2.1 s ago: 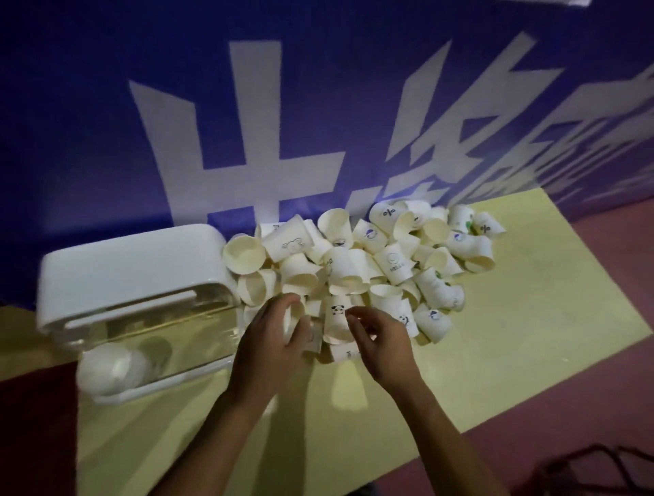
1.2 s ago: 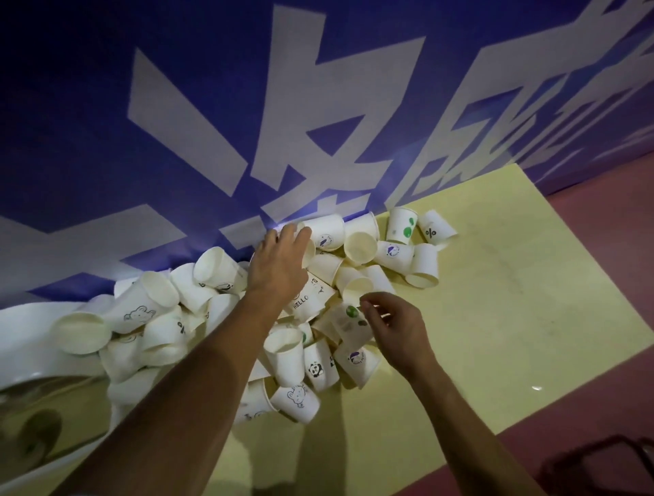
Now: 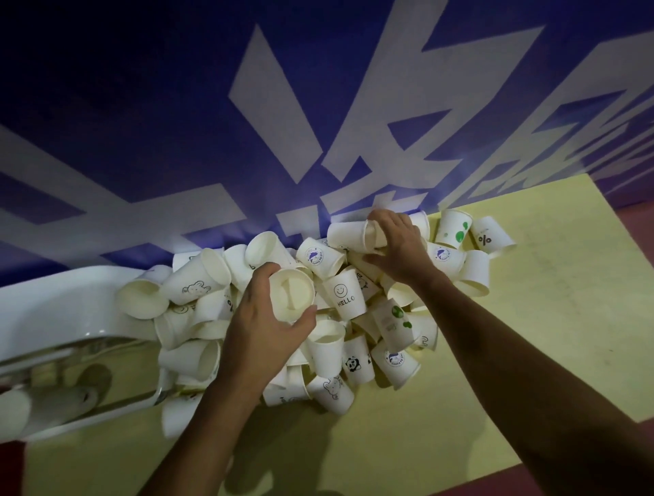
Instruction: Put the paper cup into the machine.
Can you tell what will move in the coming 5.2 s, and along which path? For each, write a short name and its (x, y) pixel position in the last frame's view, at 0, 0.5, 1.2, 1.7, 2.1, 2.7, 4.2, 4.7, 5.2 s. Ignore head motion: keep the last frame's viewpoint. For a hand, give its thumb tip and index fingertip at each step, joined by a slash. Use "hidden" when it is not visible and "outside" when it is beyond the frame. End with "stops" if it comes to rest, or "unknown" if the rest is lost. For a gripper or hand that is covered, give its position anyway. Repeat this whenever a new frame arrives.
white paper cup with dark print: (291, 295) (237, 324) outside outside outside hidden hidden hidden hidden
white paper cup with blue logo: (353, 236) (338, 276) outside outside outside outside outside stops
paper cup with green leaf print: (393, 324) (393, 324) (393, 324) (393, 324) (393, 324) (393, 324) (393, 324) (403, 322) (410, 320)
left hand: (315, 309)/(279, 269) (271, 338)/(234, 292) outside outside (15, 430)/outside outside (159, 393)/(163, 349) (409, 332)/(406, 273) (415, 342)/(426, 298)
right hand: (361, 260)/(369, 221) (327, 301)/(356, 251) outside outside outside outside (250, 390)/(247, 379) (427, 352)/(423, 344) (480, 311)/(492, 305)

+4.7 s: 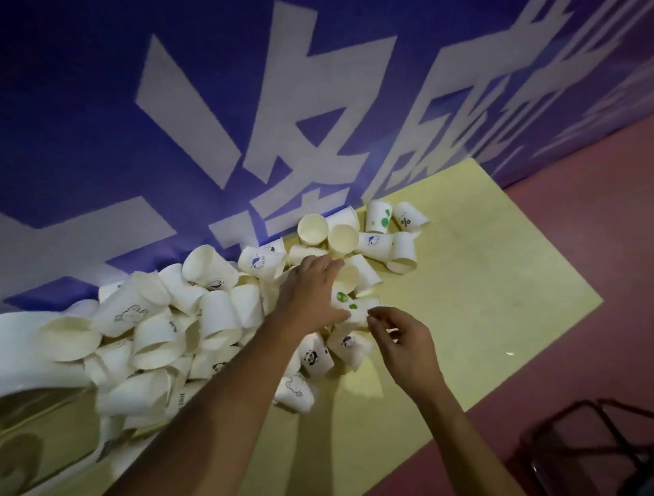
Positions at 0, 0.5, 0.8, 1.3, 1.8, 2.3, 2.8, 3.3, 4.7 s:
paper cup with green leaf print: (349, 305) (357, 302) (330, 266) (293, 286) (43, 442) outside outside outside hidden
white paper cup: (403, 252) (403, 252) (403, 248) (415, 267) (185, 378) outside outside outside outside
left hand: (354, 310)/(343, 258) (362, 318)/(364, 277) (352, 264)/(328, 246) (301, 270)/(289, 258) outside outside outside outside outside
right hand: (372, 321)/(367, 315) (411, 279)/(420, 273) (395, 244)/(408, 268) (399, 272)/(434, 252) (146, 427)/(185, 344) outside outside outside outside

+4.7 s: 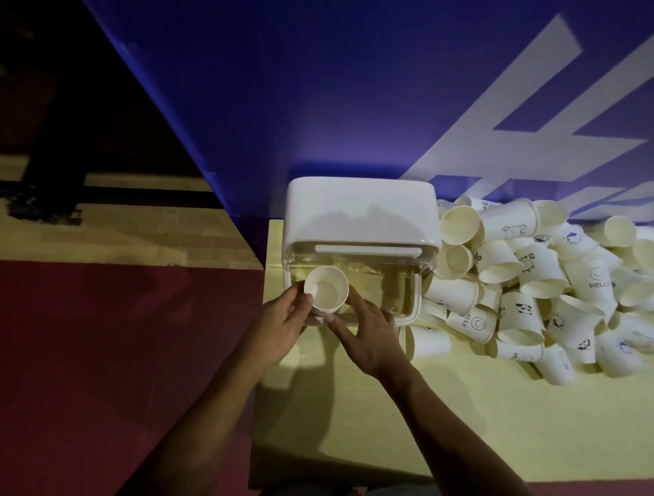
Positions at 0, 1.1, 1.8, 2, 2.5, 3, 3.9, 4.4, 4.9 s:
white paper cup: (326, 289) (327, 260) (327, 260) hidden hidden hidden hidden hidden hidden
stack of nested paper cups: (323, 307) (323, 267) stops
paper cup with HELLO smiley: (593, 279) (593, 279) (593, 279) (593, 279) (571, 276) (651, 278) (557, 303) (398, 302) (391, 299)
paper cup with cartoon animal outline: (636, 331) (636, 331) (636, 331) (636, 331) (636, 331) (636, 331) outside (517, 319) (472, 311)
left hand: (312, 293)/(319, 284) (311, 289)/(305, 268) (546, 335)/(534, 305) (618, 326)/(596, 290) (631, 280)/(598, 247) outside (604, 333)/(574, 279) (424, 326)/(399, 279) (403, 324)/(386, 283)
right hand: (327, 313)/(343, 280) (347, 286)/(367, 260) (581, 378)/(578, 363) (651, 383)/(647, 371) outside (649, 361)/outside outside (524, 345)/(538, 296) (465, 334)/(494, 293)

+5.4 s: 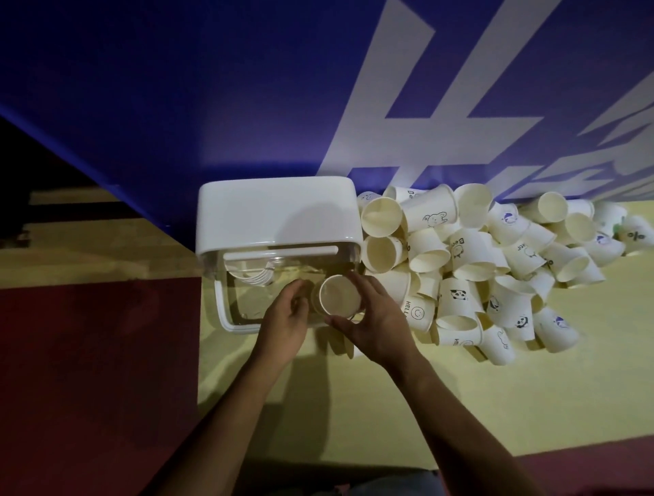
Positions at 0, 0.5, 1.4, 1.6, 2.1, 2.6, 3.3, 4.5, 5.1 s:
paper cup with cartoon animal outline: (338, 297) (328, 297) (323, 299) (323, 299) (323, 299) (323, 299) (323, 299) hidden hidden
white paper cup: (509, 301) (509, 301) (509, 301) (509, 301) (509, 301) (509, 301) (514, 292) (327, 311) (325, 296)
white paper cup with blue logo: (556, 329) (556, 329) (556, 329) (556, 329) (556, 329) (557, 327) (614, 354) (409, 316) (401, 310)
left hand: (303, 299)/(304, 279) (310, 297)/(315, 279) (427, 313)/(427, 289) (499, 321)/(492, 295) (461, 365)/(437, 345) (492, 348)/(473, 335) (536, 302)/(507, 274) (348, 332)/(318, 292) (340, 316)/(319, 281)
right hand: (327, 320)/(347, 273) (311, 320)/(331, 276) (454, 338)/(448, 339) (532, 354)/(525, 356) (611, 345)/(607, 339) (563, 348)/(574, 333) (611, 364)/(630, 344) (393, 341)/(419, 291) (385, 333)/(412, 287)

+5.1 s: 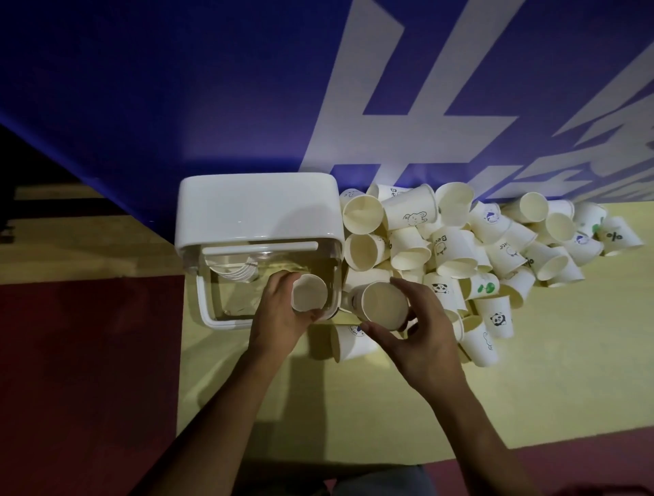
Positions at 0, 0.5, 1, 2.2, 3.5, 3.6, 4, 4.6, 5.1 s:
white paper cup: (308, 292) (290, 294) hidden hidden hidden hidden hidden hidden hidden
white paper cup with blue logo: (379, 305) (314, 292) (308, 292) (309, 295) (309, 295) (309, 295) (309, 295) hidden hidden
white paper cup with small logo: (352, 342) (352, 342) (352, 342) (353, 340) (509, 286) (506, 285) (470, 287) (312, 303) (311, 284)
white paper cup: (547, 261) (547, 261) (547, 261) (547, 261) (561, 257) (574, 259) (555, 272) (386, 298) (373, 294)
left hand: (322, 312)/(302, 277) (299, 313)/(283, 275) (291, 293)/(295, 274) (353, 365)/(344, 330) (541, 306)/(522, 266) (541, 303)/(518, 263) (507, 304)/(478, 267) (336, 318)/(306, 287) (321, 304)/(298, 267)
right hand: (363, 328)/(391, 282) (297, 312)/(316, 271) (300, 303)/(311, 265) (456, 380)/(449, 379) (550, 271)/(581, 256) (562, 276)/(598, 254) (542, 292)/(571, 252) (372, 324)/(397, 274) (357, 318)/(385, 275)

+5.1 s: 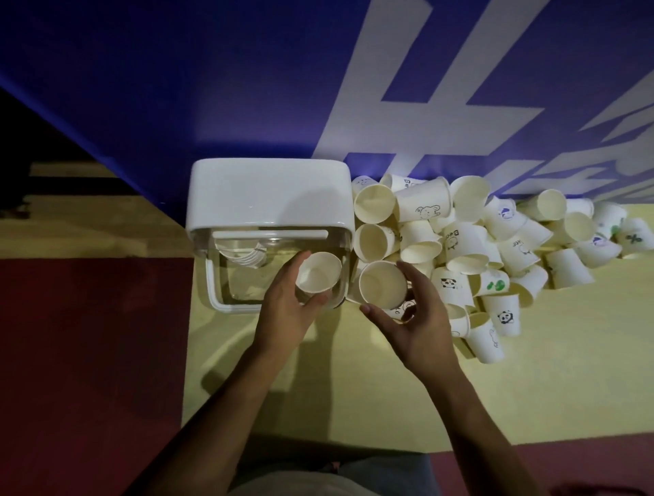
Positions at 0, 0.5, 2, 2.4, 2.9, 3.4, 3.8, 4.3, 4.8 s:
white paper cup: (381, 285) (355, 280) (320, 281) (320, 281) (320, 281) (320, 281) (320, 281) (320, 281) hidden
white paper cup with blue logo: (503, 218) (503, 218) (503, 218) (503, 218) (512, 209) (571, 214) (564, 227) (496, 268) (325, 290)
white paper cup: (575, 227) (575, 227) (575, 227) (575, 227) (575, 227) (576, 229) (615, 232) (565, 262) (403, 285)
left hand: (329, 293)/(307, 255) (326, 292)/(307, 258) (355, 295)/(344, 271) (538, 290)/(534, 256) (508, 234)/(533, 213) (592, 233)/(575, 189) (585, 245)/(563, 203) (515, 292)/(500, 246) (342, 312)/(324, 269)
right hand: (364, 308)/(395, 268) (340, 304)/(370, 258) (399, 308)/(399, 291) (564, 321)/(558, 309) (611, 315)/(602, 308) (567, 238)/(594, 211) (598, 241)/(627, 220) (547, 281)/(587, 243) (385, 309)/(415, 265)

